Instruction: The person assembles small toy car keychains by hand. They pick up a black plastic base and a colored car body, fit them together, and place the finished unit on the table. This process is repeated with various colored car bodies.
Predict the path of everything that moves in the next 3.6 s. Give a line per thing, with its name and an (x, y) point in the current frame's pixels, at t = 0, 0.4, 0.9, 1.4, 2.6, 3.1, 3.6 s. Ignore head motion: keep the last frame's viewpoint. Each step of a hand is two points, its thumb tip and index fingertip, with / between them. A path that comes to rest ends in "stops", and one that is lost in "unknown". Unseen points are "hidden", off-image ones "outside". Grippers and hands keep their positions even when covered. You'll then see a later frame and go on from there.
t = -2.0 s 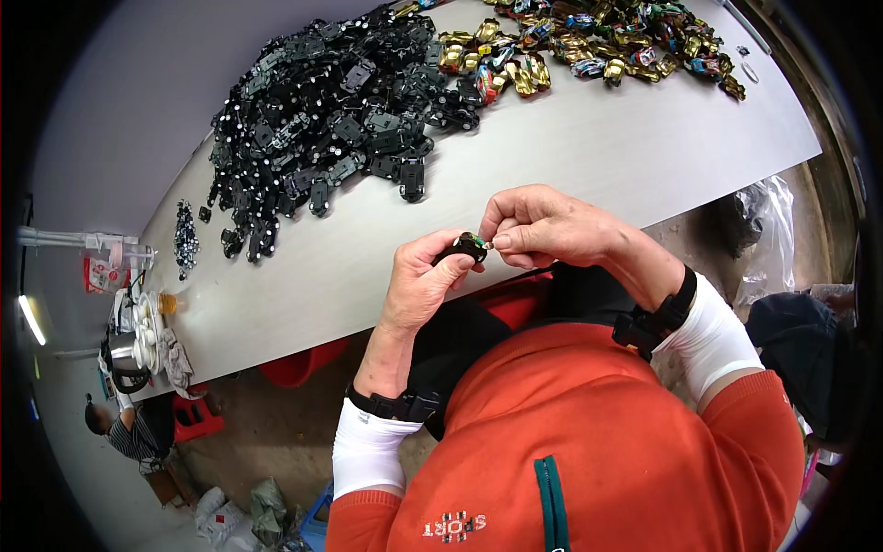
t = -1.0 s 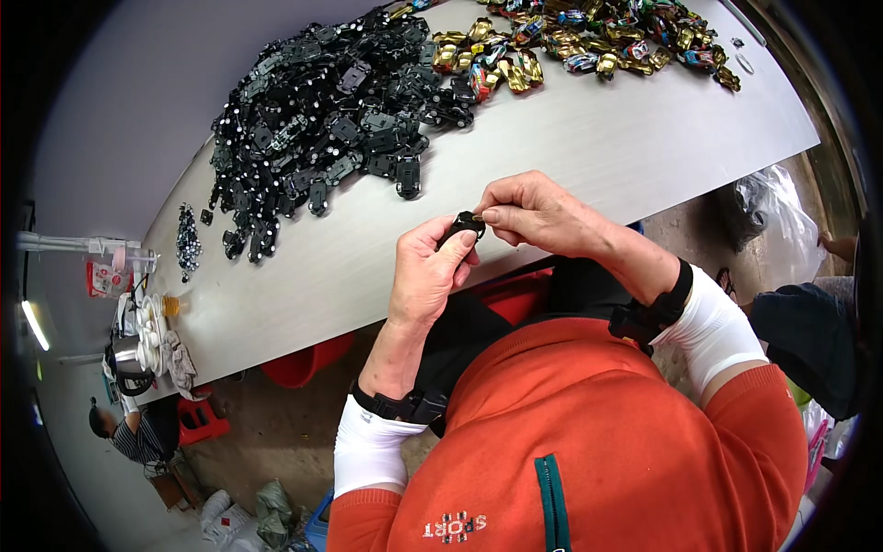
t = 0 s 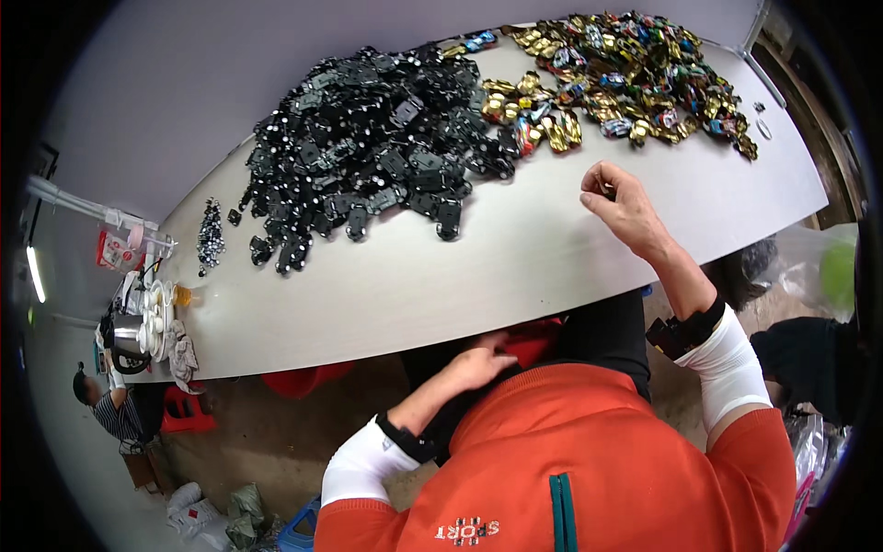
black toy car base: (448, 218) (446, 220) (458, 225) (481, 256) (474, 264) (482, 260) (491, 267)
white and green car body: hidden hidden hidden hidden (586, 175) (518, 245) (505, 259)
left hand: (510, 356)/(506, 341) (445, 272)/(444, 261) (446, 229)/(453, 210) (469, 256)/(477, 238) (464, 269)/(467, 242) (478, 270)/(471, 237) (504, 286)/(489, 248)
right hand: (585, 195)/(583, 191) (466, 206)/(447, 206) (475, 228)/(477, 227) (578, 148)/(580, 137) (592, 189)/(597, 178) (521, 259)/(524, 245) (515, 280)/(515, 251)

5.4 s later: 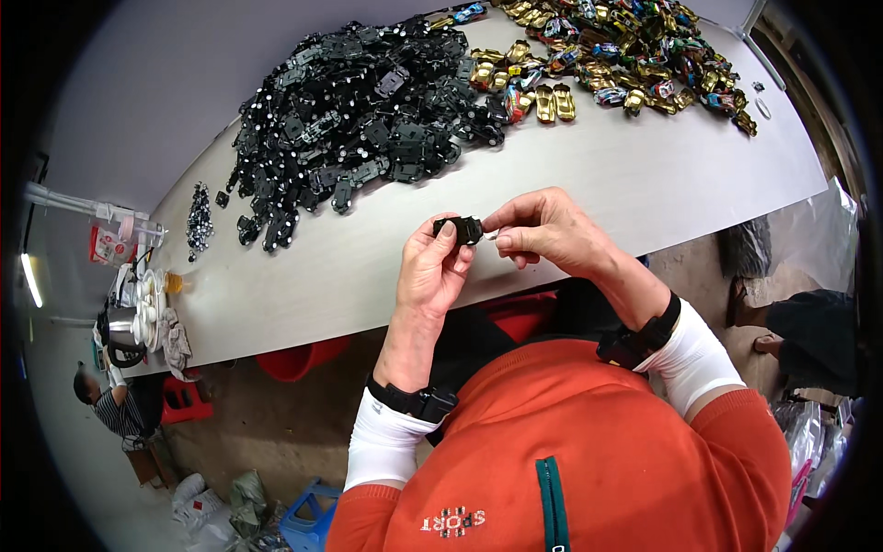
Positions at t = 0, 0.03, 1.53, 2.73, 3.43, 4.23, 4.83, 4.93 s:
black toy car base: (458, 230) (459, 230) (458, 207) (481, 257) (493, 261) hidden hidden hidden
white and green car body: (476, 229) (477, 229) (461, 197) (491, 248) (498, 251) hidden hidden hidden
blue car body with gold inside: hidden hidden hidden hidden hidden hidden (552, 122) (581, 118)
white and blue patterned car body: (610, 95) (610, 95) (610, 95) (610, 95) (610, 95) (610, 95) (527, 137) (524, 148)
gold car body: hidden hidden hidden hidden hidden hidden (549, 115) (569, 125)
left hand: (444, 223)/(454, 216) (445, 224)/(454, 216) (453, 203)/(454, 191) (482, 257)/(493, 248) (495, 264)/(505, 258) (496, 351)/(501, 323) (526, 156)/(509, 143) (513, 166)/(500, 147)
right hand: (499, 238)/(486, 230) (499, 238)/(487, 232) (499, 223)/(481, 200) (505, 253)/(505, 256) (514, 251)/(506, 250) (624, 100)/(641, 111) (549, 131)/(556, 134) (582, 124)/(589, 124)

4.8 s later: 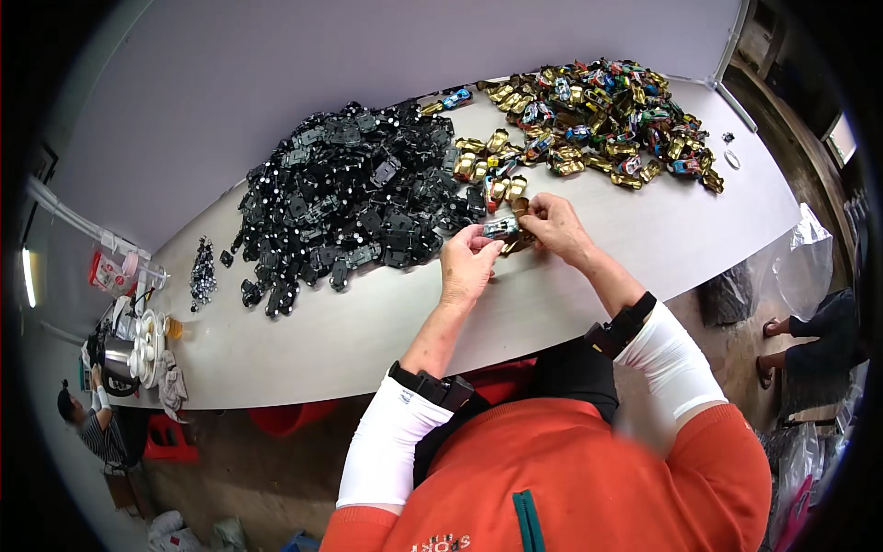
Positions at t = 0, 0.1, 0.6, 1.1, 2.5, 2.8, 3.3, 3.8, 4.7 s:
blue car body with gold inside: (524, 210) (551, 203) (544, 247) (545, 252) (520, 275) (517, 277) (512, 285) (511, 289) (498, 293)
white and blue patterned car body: (499, 228) (496, 240) (489, 254) stops
gold car body: (515, 244) (509, 254) (492, 260) stops
gold car body: (519, 207) (537, 215) stops
black toy car base: hidden hidden hidden hidden (464, 296) (461, 306) (487, 296) (490, 303) (459, 305)
left hand: (500, 243)/(486, 230) (489, 252)/(478, 234) (406, 262)/(401, 248) (391, 231)/(382, 228) (458, 298)/(469, 277) (453, 308)/(464, 291) (479, 300)/(488, 282) (480, 304)/(493, 286) (457, 312)/(458, 282)
right hand: (522, 218)/(528, 220) (552, 208)/(558, 207) (549, 249)/(544, 236) (549, 246)/(556, 239) (564, 255)/(561, 246) (539, 283)/(533, 275) (528, 280)/(523, 278) (516, 303)/(520, 281) (503, 301)/(498, 288)

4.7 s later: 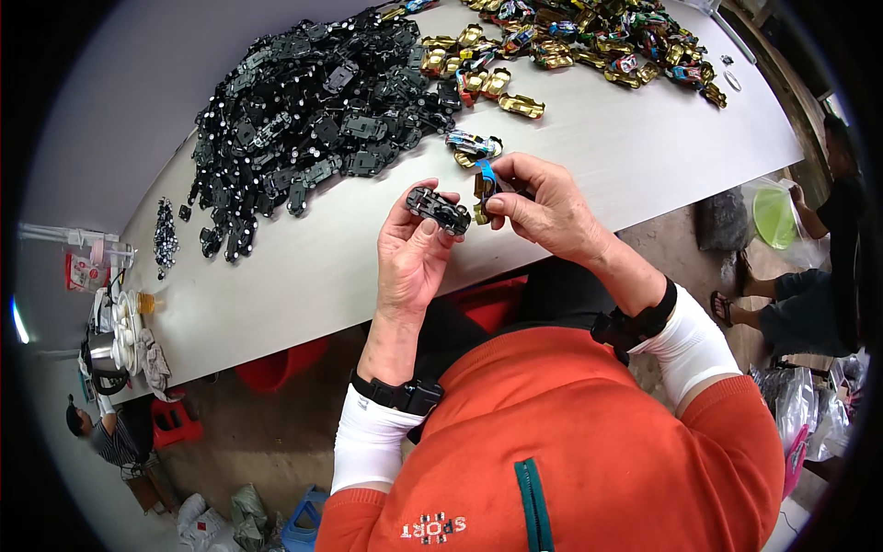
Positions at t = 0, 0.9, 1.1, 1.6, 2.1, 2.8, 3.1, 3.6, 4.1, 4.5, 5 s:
blue car body with gold inside: (484, 189) (473, 195) (463, 204) (461, 211) (458, 222) (471, 226) (461, 227) (452, 218) (437, 223) (464, 214) (462, 210)
black toy car base: (437, 210) (456, 209) (455, 217) (458, 223) (466, 231) (469, 233) (463, 237) (459, 227) (431, 213) (440, 215) (439, 210)
left hand: (434, 218)/(433, 182) (461, 223)/(447, 183) (462, 232)/(448, 189) (468, 234)/(453, 188) (480, 235)/(451, 200) (480, 231)/(475, 210) (454, 238)/(460, 219) (463, 225)/(463, 211) (418, 202)/(428, 203) (428, 205)/(435, 207) (433, 198)/(432, 201)
right hand: (490, 199)/(483, 185) (487, 215)/(483, 195) (481, 226)/(473, 188) (483, 230)/(460, 191) (494, 251)/(453, 217) (481, 245)/(461, 217) (475, 244)/(452, 216) (477, 234)/(475, 210) (480, 213)/(479, 218) (475, 222)/(473, 221) (480, 213)/(475, 220)

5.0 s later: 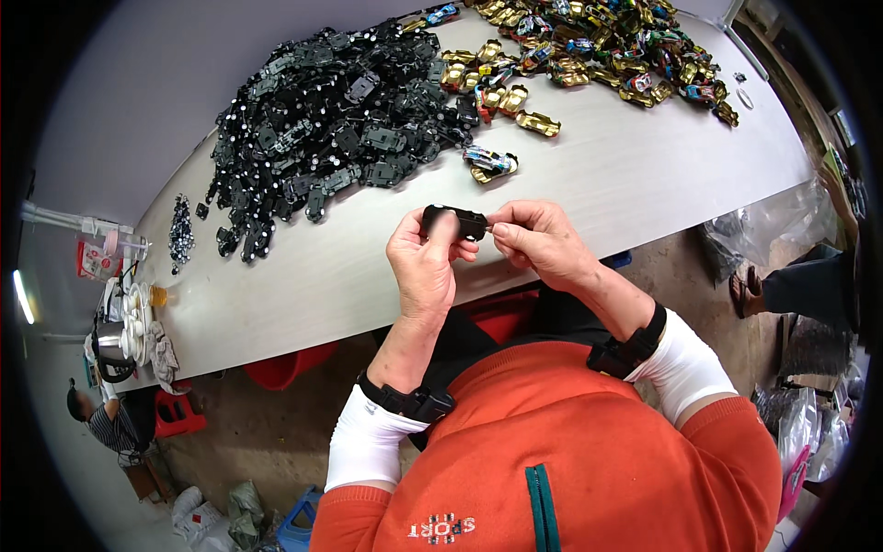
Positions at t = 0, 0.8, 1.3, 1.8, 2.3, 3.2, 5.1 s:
white and blue patterned car body: (488, 160) (488, 160) (488, 160) (488, 160) (488, 160) (508, 149) (486, 196)
black toy car base: (455, 224) (468, 247) (471, 250) (479, 242) hidden hidden hidden
black toy car base: (389, 171) (389, 171) (389, 171) (389, 171) (389, 171) (382, 177) (455, 172)
left hand: (450, 212)/(449, 214) (474, 243)/(482, 235) (480, 245)/(486, 235) (486, 235)/(495, 233) (502, 283)/(498, 290) (387, 184)/(378, 165) unknown
right hand: (495, 229)/(490, 235) (500, 240)/(491, 240) (495, 242)/(496, 248) (501, 229)/(501, 238) (517, 152)/(524, 149) (511, 163)/(510, 139) (486, 205)/(491, 169)

